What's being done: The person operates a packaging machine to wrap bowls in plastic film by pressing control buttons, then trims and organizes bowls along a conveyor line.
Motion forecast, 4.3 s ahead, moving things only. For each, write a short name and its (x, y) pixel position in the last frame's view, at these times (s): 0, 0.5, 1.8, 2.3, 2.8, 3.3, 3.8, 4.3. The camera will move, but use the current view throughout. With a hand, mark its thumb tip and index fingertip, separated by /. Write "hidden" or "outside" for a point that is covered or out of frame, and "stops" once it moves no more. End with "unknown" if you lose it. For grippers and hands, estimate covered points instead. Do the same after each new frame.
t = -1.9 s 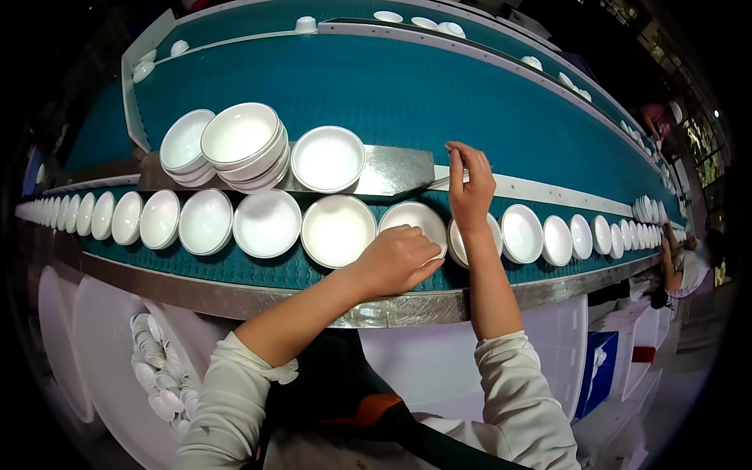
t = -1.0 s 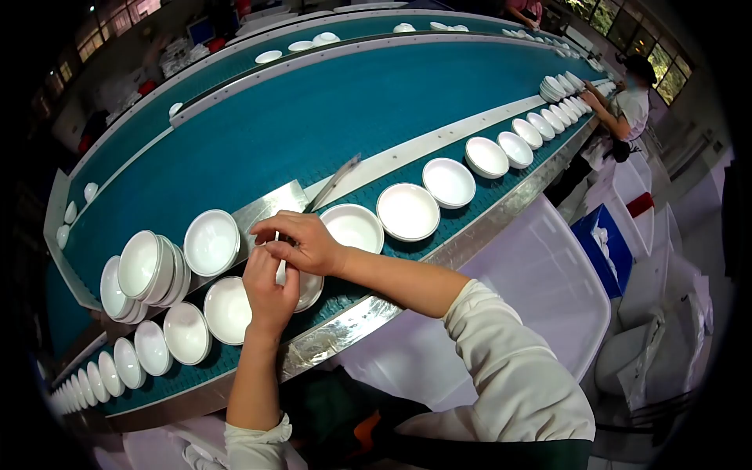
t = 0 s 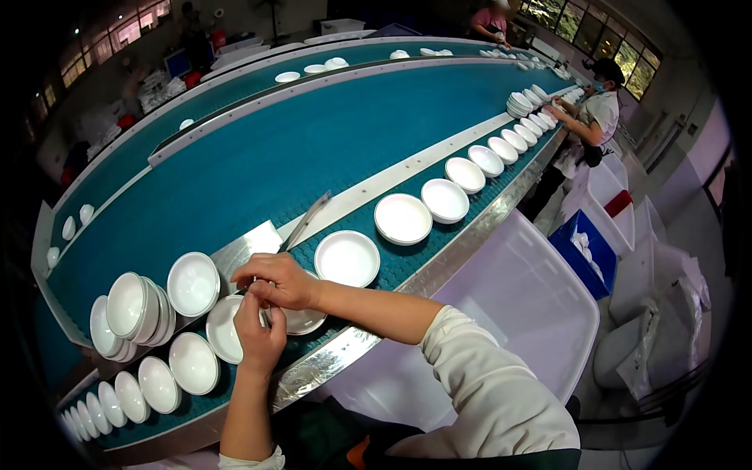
left hand: (272, 306)/(265, 283) (293, 308)/(282, 294) (289, 289)/(278, 292) (284, 285)/(273, 290) (283, 284)/(273, 288) (274, 286)/(258, 292) (266, 296)/(256, 299) (259, 304)/(250, 303)
right hand: (248, 293)/(237, 279) (249, 312)/(236, 291) (240, 291)/(228, 273) (238, 282)/(225, 269) (230, 282)/(227, 270) (219, 284)/(221, 271) (223, 289)/(227, 280) (229, 296)/(228, 283)

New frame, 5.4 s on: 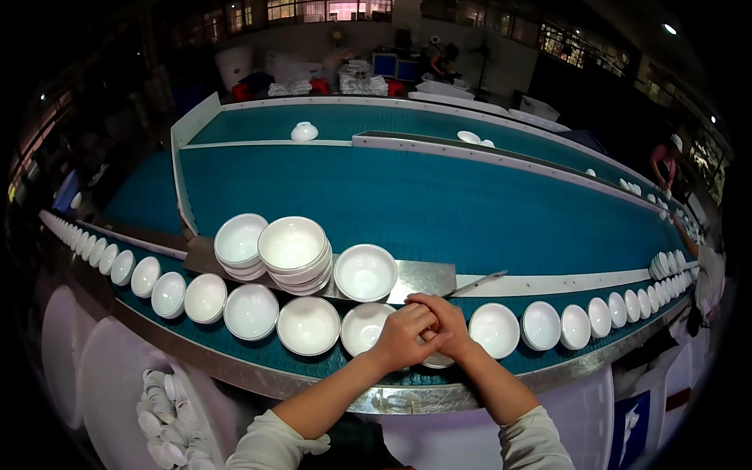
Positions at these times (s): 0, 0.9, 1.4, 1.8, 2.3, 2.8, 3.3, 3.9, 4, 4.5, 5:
left hand: (450, 333)/(433, 326) (432, 318)/(441, 303) (434, 321)/(447, 308) (437, 319)/(448, 306) (441, 317)/(453, 304) (443, 314)/(455, 301) unknown
right hand: (419, 323)/(413, 295) (425, 307)/(426, 283) (430, 306)/(428, 287) (432, 305)/(433, 287) (436, 304)/(437, 281) (438, 300)/(439, 278) (445, 296)/(446, 277) (449, 291)/(449, 271) (449, 291)/(450, 269) (451, 289)/(452, 265) (447, 285)/(446, 261)

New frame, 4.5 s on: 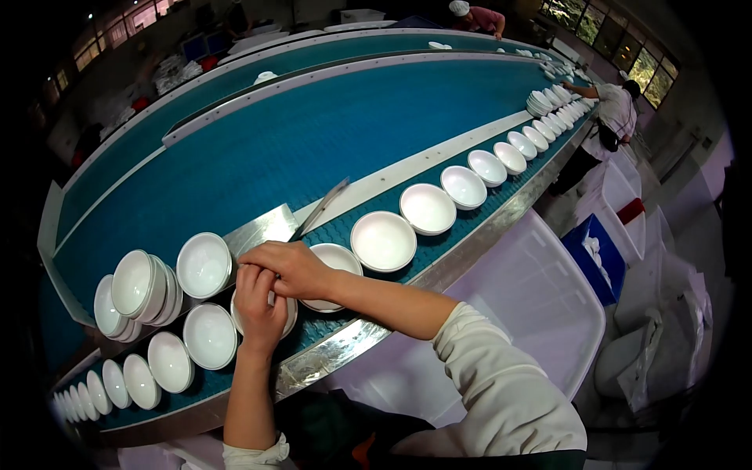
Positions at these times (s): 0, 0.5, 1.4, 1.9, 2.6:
left hand: (277, 285)/(275, 268) (274, 284)/(273, 266) (274, 281)/(272, 265) (273, 280)/(272, 262) (238, 263)/(223, 247)
right hand: (263, 277)/(245, 260) (260, 274)/(242, 257) (259, 272)/(241, 253) (260, 270)/(241, 253) (252, 244)/(241, 223)

